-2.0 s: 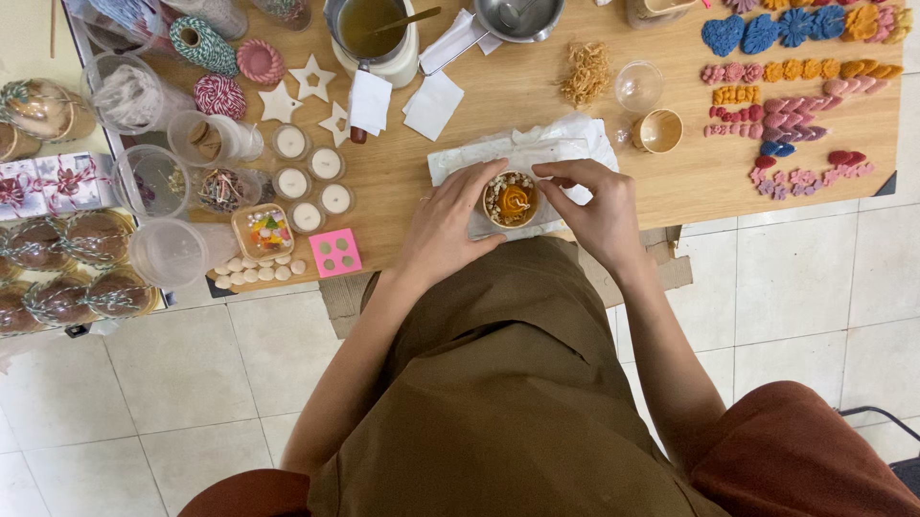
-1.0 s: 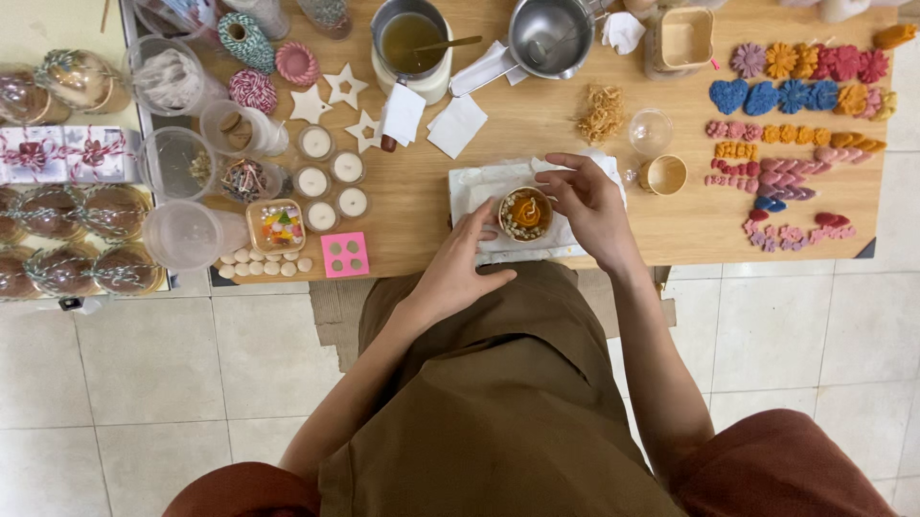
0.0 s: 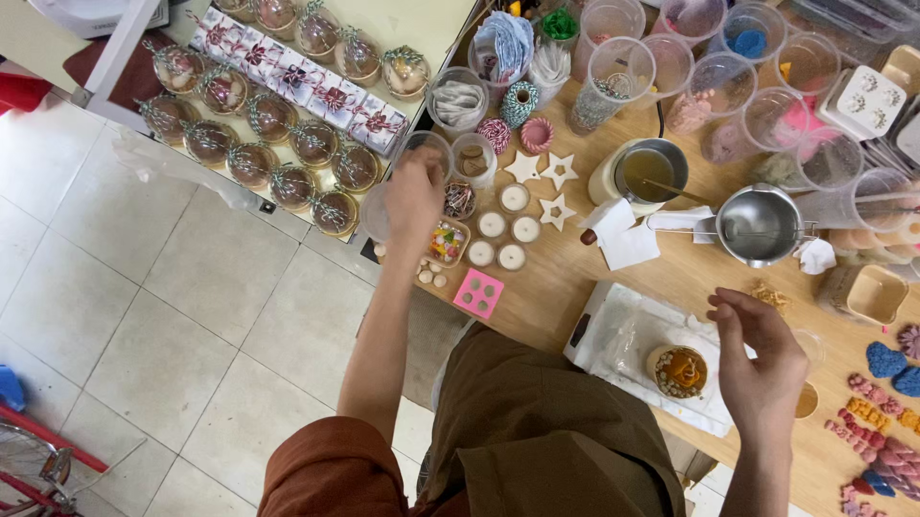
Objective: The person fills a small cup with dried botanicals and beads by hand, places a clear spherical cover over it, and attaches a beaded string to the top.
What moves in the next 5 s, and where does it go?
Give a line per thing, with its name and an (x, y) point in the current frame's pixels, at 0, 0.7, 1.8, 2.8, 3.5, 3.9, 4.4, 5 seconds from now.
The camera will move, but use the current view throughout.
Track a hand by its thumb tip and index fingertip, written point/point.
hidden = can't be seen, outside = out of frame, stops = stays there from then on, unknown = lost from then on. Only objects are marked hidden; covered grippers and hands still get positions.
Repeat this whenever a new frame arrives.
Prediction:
small candle cup with orange wax: (678, 372) (678, 372) (678, 372) (678, 372) (678, 372) (678, 372) (672, 350) (673, 347)
small dried white flower sprig: hidden hidden (696, 318) (718, 334) (752, 355) (729, 356) (703, 341) (691, 332)
left hand: (437, 165)/(438, 156) (418, 157)/(418, 159) (677, 316)/(676, 312) (702, 335)/(700, 334) (657, 319)/(661, 303) (637, 355)/(644, 309) (641, 371)/(671, 299) (641, 370)/(669, 304)
right hand: (723, 311)/(724, 296) (667, 303)/(664, 287) (684, 336)/(704, 305) (708, 354)/(722, 331) (746, 371)/(757, 359) (727, 367)/(733, 357) (709, 352)/(710, 337) (699, 343)/(701, 331)

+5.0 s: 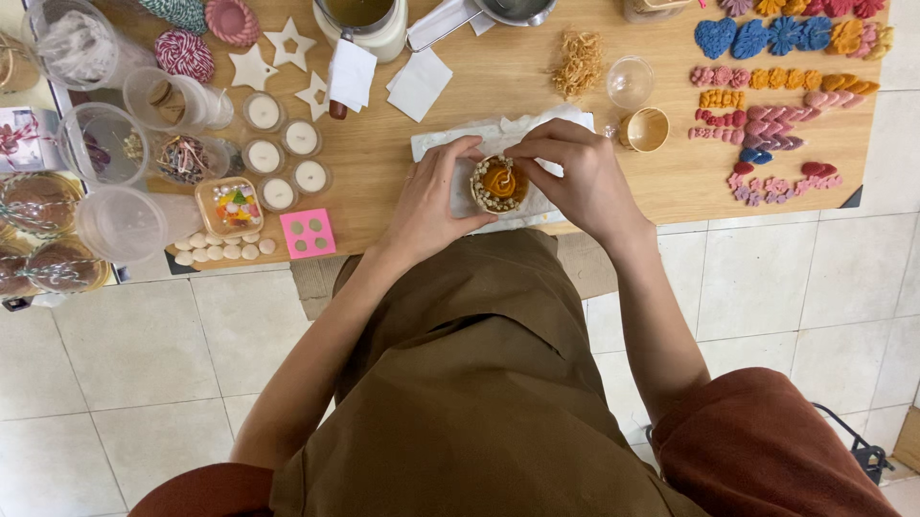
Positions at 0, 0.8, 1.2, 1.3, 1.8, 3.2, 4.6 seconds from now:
left hand: (494, 220)/(476, 136) (486, 214)/(479, 156) (485, 212)/(478, 156) (485, 214)/(478, 156) (472, 230)/(456, 160) (124, 136)/(127, 126) (181, 149)/(192, 131)
right hand: (520, 163)/(513, 149) (519, 160)/(518, 148) (515, 160)/(509, 147) (517, 162)/(510, 147) (526, 157)/(520, 141) (477, 164)/(467, 145) (410, 201)/(393, 144)

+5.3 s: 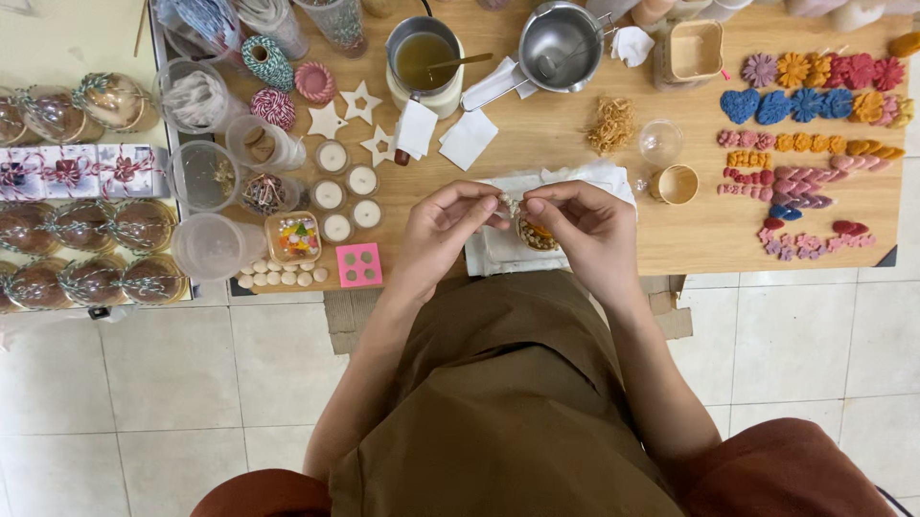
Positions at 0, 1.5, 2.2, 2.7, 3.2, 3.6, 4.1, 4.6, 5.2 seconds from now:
small dried white flower sprig: (512, 205) (520, 191) (563, 215) (584, 235) (581, 232) (588, 220) (587, 199) (553, 201) (557, 203)
left hand: (491, 201)/(502, 197) (518, 215)/(523, 204) (553, 229)/(559, 210) (557, 243)/(558, 225) (553, 236)/(550, 213) (560, 224)/(552, 196) (527, 222)/(514, 180) (529, 241)/(528, 187) (529, 245)/(533, 189)
right hand: (537, 205)/(530, 196) (537, 215)/(537, 199) (567, 231)/(582, 191) (587, 246)/(583, 224) (585, 246)/(583, 218) (589, 232)/(589, 214) (588, 207)/(593, 191) (560, 209)/(563, 189) (571, 206)/(567, 191)

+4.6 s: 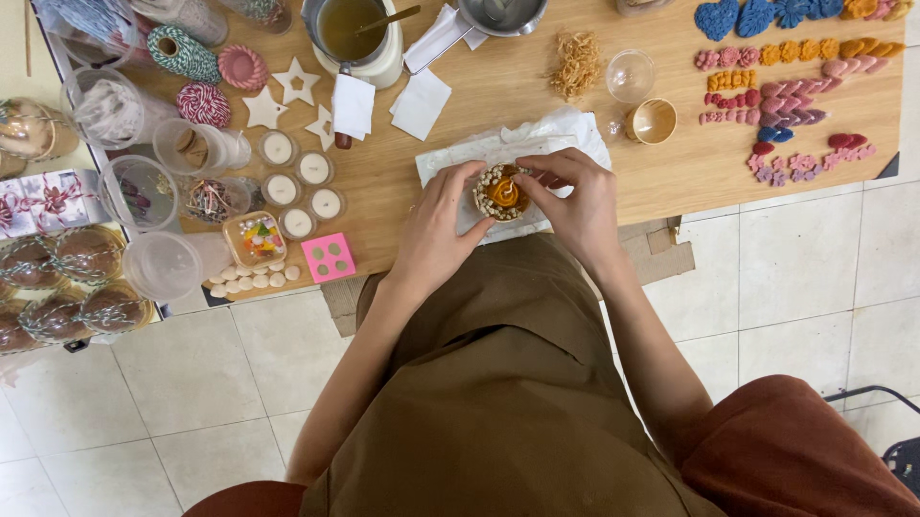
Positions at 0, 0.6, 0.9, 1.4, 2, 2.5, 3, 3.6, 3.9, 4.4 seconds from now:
small candle cup with orange wax: (502, 192) (501, 193) (501, 193) (501, 195) (500, 197) (498, 198) (495, 197) (493, 212) stops
left hand: (491, 221)/(480, 163) (492, 225)/(486, 164) (491, 225)/(487, 165) (493, 229)/(480, 157) (489, 232)/(478, 156) (480, 233)/(471, 157) (488, 234)/(477, 160) (471, 236)/(463, 168) (436, 258)/(404, 186) (120, 221)/(123, 211)
right hand: (521, 181)/(522, 158) (532, 176)/(526, 160) (529, 179)/(522, 163) (529, 177)/(521, 153) (529, 179)/(513, 163) (543, 187)/(533, 161) (526, 168)/(514, 143) (525, 176)/(516, 152) (537, 167)/(530, 143) (515, 153)/(509, 129)

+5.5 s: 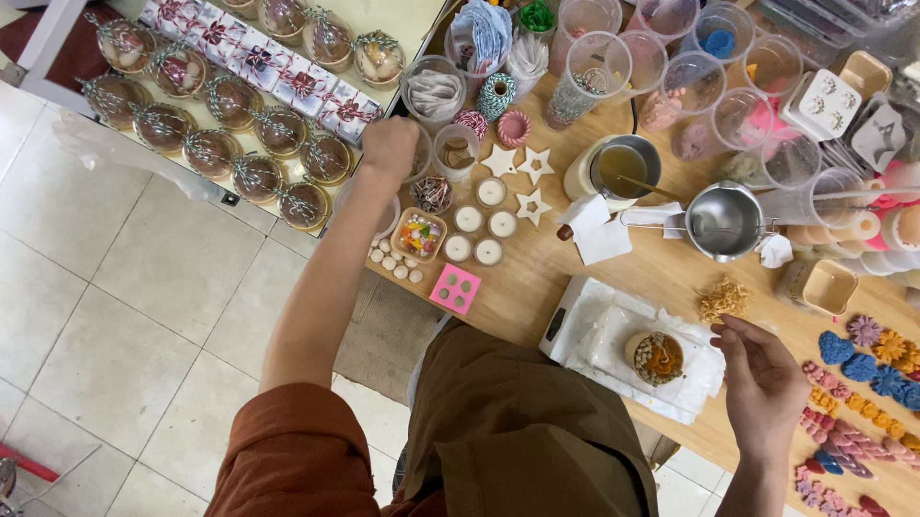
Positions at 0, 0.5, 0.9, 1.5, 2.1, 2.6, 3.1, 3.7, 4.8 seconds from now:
small candle cup with orange wax: (655, 358) (655, 358) (655, 358) (655, 358) (655, 358) (655, 358) (655, 358) (666, 349) (679, 350)
small dried white flower sprig: hidden hidden (400, 137) (401, 136) (559, 223) (725, 357) (740, 351) (692, 344) (683, 348)
left hand: (401, 143)/(406, 141) (384, 140)/(389, 135) (390, 144)/(395, 114) (388, 137)/(388, 114) (544, 222)/(550, 195) (710, 348)/(714, 335) (709, 343)/(707, 324) (662, 371)/(682, 326) (643, 372)/(673, 325)
right hand: (728, 338)/(729, 320) (727, 335)/(727, 318) (725, 337)/(725, 320) (725, 332)/(725, 315) (683, 342)/(690, 313) (732, 376)/(745, 358) (749, 369)/(755, 356) (703, 360)/(705, 348) (696, 365)/(693, 349)

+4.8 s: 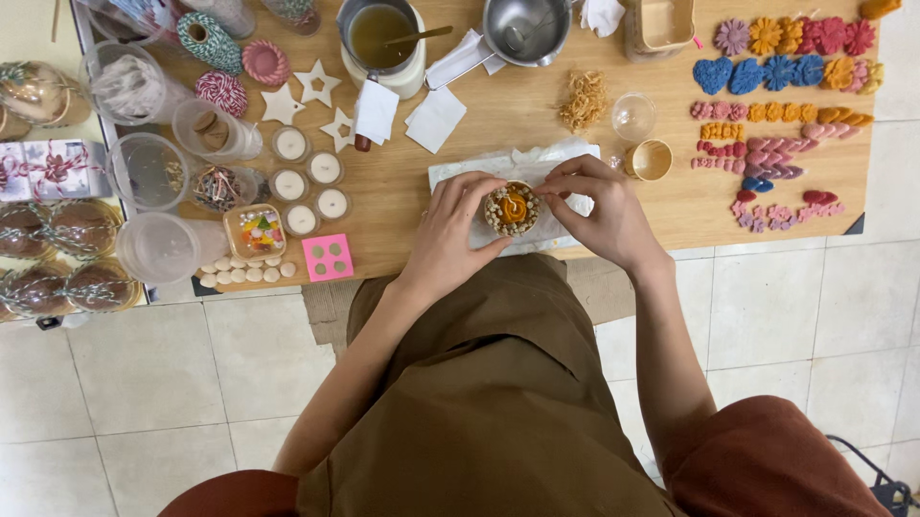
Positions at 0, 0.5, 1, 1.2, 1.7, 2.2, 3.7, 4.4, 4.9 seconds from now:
small candle cup with orange wax: (510, 208) (476, 242) stops
small dried white flower sprig: hidden hidden hidden hidden hidden hidden hidden (117, 163) (97, 151)
left hand: (508, 243)/(501, 182) (284, 222)/(260, 211) (181, 180)/(189, 168) (201, 177)/(210, 168) (159, 170)/(162, 160) (119, 182)/(98, 167) (167, 167)/(155, 160) (131, 180)/(119, 153) (117, 165)/(103, 144)
right hand: (550, 202)/(539, 189) (533, 179)/(519, 162) (484, 183)/(473, 166) (485, 180)/(474, 165) (488, 182)/(476, 167) (492, 182)/(479, 168) stops

